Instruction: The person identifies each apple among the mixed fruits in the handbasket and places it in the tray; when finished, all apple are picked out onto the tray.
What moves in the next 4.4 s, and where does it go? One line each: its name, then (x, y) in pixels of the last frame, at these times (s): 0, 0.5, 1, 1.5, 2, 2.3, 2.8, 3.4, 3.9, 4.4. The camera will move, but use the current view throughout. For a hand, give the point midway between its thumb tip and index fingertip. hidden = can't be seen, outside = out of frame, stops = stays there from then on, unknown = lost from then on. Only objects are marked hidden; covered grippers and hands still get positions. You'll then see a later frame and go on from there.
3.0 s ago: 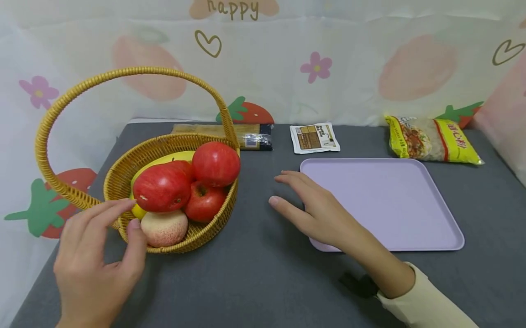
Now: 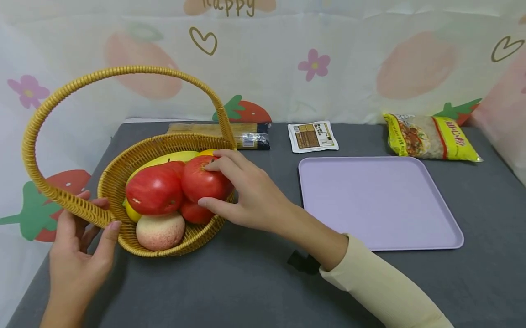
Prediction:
red apple: (205, 179) (211, 182) (234, 176) (269, 167) (301, 162) (307, 162) (317, 167) (317, 169) (317, 163) (317, 163)
right hand: (205, 186) (210, 188) (231, 182) (264, 171) (294, 163) (299, 163) (307, 167) (312, 170) (316, 166) (315, 166)

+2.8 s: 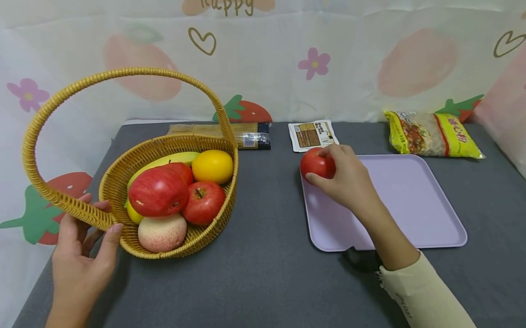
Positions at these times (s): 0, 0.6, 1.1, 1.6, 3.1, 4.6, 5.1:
red apple: (156, 191) (156, 191) (156, 191) (156, 191) (156, 191) (154, 195) (157, 203)
right hand: (308, 166) (314, 170) (317, 165) (316, 165) (200, 173) (147, 190) (154, 202)

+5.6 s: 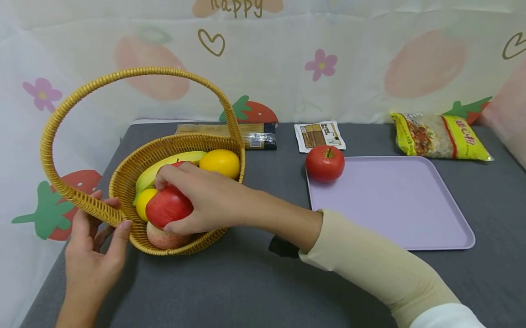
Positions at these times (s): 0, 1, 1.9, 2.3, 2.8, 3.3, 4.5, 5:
red apple: (171, 209) (182, 223) (189, 228) (199, 229) (216, 225) (233, 222) (291, 202) (311, 199)
right hand: (169, 207) (180, 223) (190, 234) (201, 235) (217, 233) (235, 229) (288, 207) (306, 202)

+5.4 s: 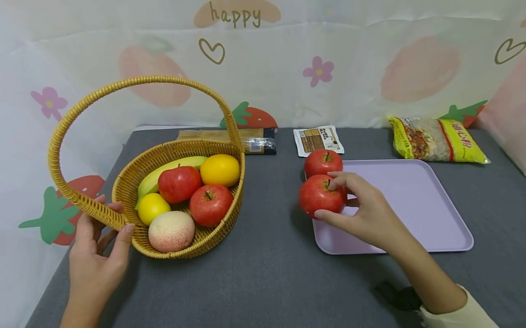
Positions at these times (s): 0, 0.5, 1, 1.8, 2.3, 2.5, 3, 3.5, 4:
red apple: (322, 197) (333, 191) (343, 188) (357, 186) (361, 183) (362, 182) (363, 177) (362, 167) (361, 167)
right hand: (316, 200) (326, 195) (335, 191) (346, 186) (349, 181) (350, 180) (350, 176) (352, 171) (352, 170)

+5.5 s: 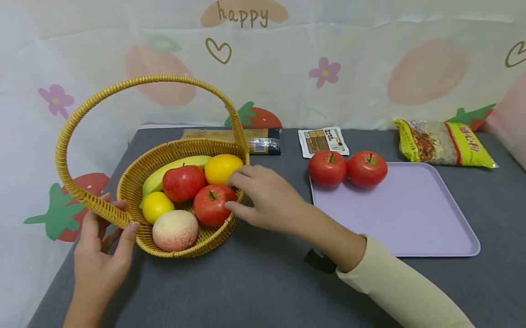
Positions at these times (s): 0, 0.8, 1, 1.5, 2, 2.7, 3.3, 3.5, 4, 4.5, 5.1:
red apple: (215, 205) (212, 206) (212, 206) (210, 206) (201, 208) (195, 214) (199, 213) (202, 212) (208, 213) (215, 214) (223, 218)
right hand: (226, 197) (207, 205) (206, 205) (206, 203) (198, 205) (193, 210) (196, 208) (198, 208) (204, 209) (211, 211) unknown

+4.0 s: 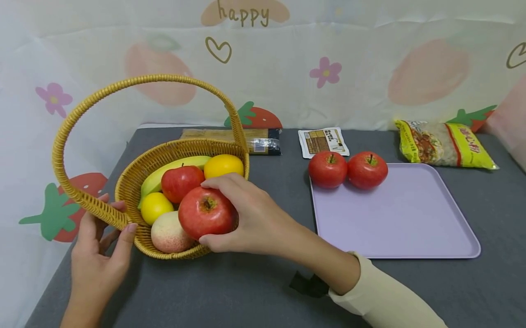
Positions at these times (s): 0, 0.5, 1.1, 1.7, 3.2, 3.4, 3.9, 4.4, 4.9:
red apple: (207, 214) (214, 215) (222, 219) (230, 224) (263, 216) (269, 213) (286, 204) (316, 193) (344, 175)

